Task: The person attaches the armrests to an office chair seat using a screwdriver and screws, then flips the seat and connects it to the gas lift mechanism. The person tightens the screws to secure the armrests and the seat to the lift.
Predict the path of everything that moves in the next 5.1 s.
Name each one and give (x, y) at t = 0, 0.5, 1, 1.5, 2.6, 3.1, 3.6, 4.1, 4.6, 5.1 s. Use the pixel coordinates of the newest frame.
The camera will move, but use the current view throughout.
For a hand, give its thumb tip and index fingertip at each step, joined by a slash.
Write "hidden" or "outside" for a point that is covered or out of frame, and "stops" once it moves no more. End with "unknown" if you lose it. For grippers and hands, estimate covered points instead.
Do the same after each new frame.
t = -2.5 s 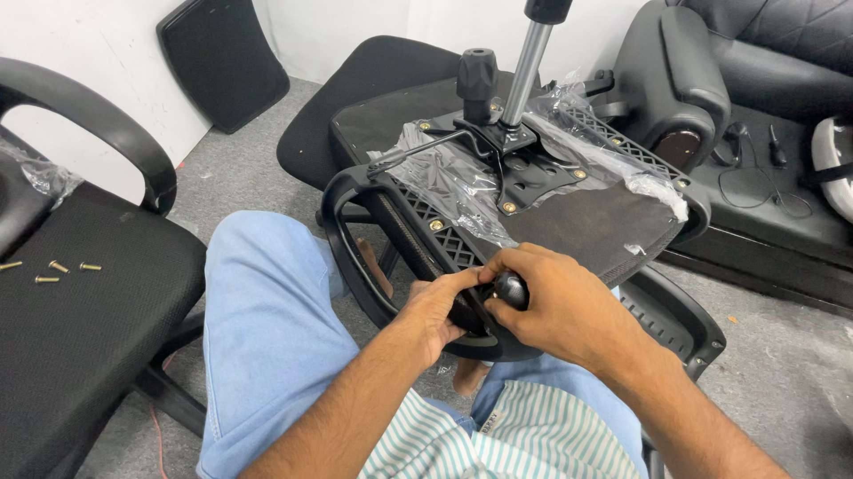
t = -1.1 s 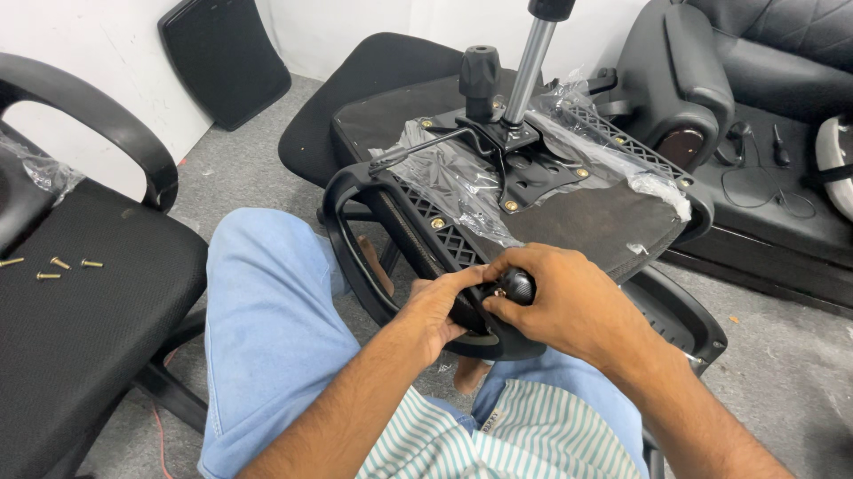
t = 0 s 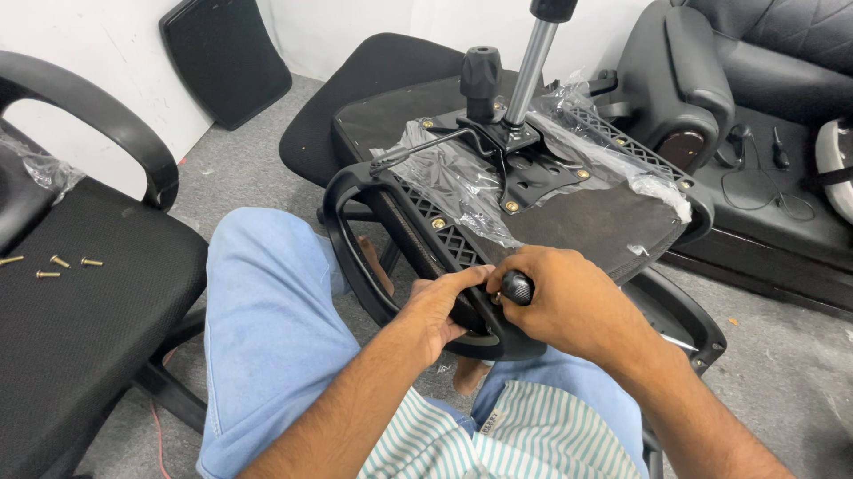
black-handled screwdriver: (516, 287) (524, 280) (524, 280) (522, 284) (548, 236) (550, 258) (502, 238) stops
long brass screw: (496, 298) (494, 291) (496, 292) (496, 295) (500, 246) (478, 236) (376, 212) (86, 236) (49, 268) (56, 280)
left hand: (485, 270)/(483, 281) (487, 271)/(478, 281) (485, 271)/(480, 281) (483, 269)/(482, 281) (497, 258)/(493, 240) (475, 246)/(483, 220) (392, 221)/(394, 202) (114, 243)/(105, 232) (38, 270)/(52, 268) (71, 290)/(48, 276)
right hand: (506, 305)/(496, 285) (497, 298)/(515, 292) (494, 303)/(508, 285) (505, 300)/(495, 280) (506, 248)/(506, 240) (495, 245)/(494, 237) (468, 266)/(481, 243) stops

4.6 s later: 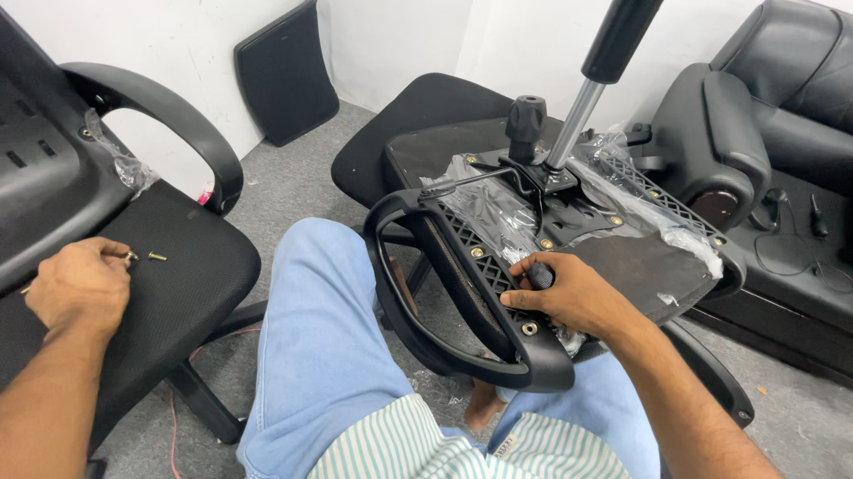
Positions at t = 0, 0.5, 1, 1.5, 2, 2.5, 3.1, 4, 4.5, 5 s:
black-handled screwdriver: (540, 277) (538, 277) (541, 279) (634, 228) (561, 173) (528, 185) (528, 184) (509, 179) stops
left hand: (111, 257)/(121, 256) (132, 279)/(115, 264) (328, 244)/(325, 231) (483, 256)/(481, 270) (483, 261)/(477, 275) (487, 262)/(478, 275) (486, 265)/(480, 277) stops
right hand: (503, 303)/(516, 279) (501, 300)/(513, 280) (504, 291)/(518, 265) (618, 160)/(607, 122) (583, 146)/(601, 105) (551, 165)/(554, 125) (550, 163)/(547, 124) (502, 168)/(515, 118) (499, 170)/(512, 118) (488, 164)/(502, 116)

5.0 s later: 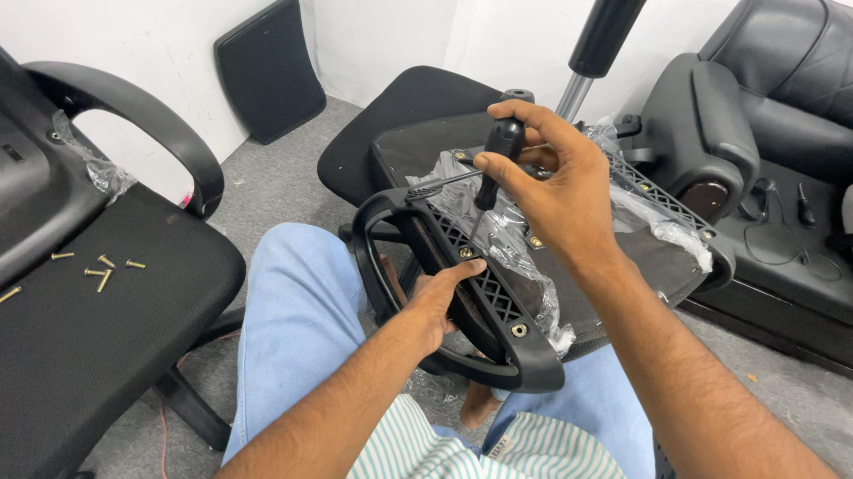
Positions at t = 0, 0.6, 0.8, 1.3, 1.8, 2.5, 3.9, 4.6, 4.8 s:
left hand: (479, 264)/(475, 278) (480, 266)/(474, 280) (479, 265)/(471, 278) (477, 269)/(455, 271) (473, 273)/(453, 274) (473, 271)/(446, 276) (475, 271)/(453, 276) stops
right hand: (476, 163)/(489, 112) (493, 154)/(503, 106) (488, 157)/(500, 110) (476, 153)/(493, 103) (487, 161)/(492, 107) (484, 156)/(484, 102) (473, 155)/(485, 115) stops

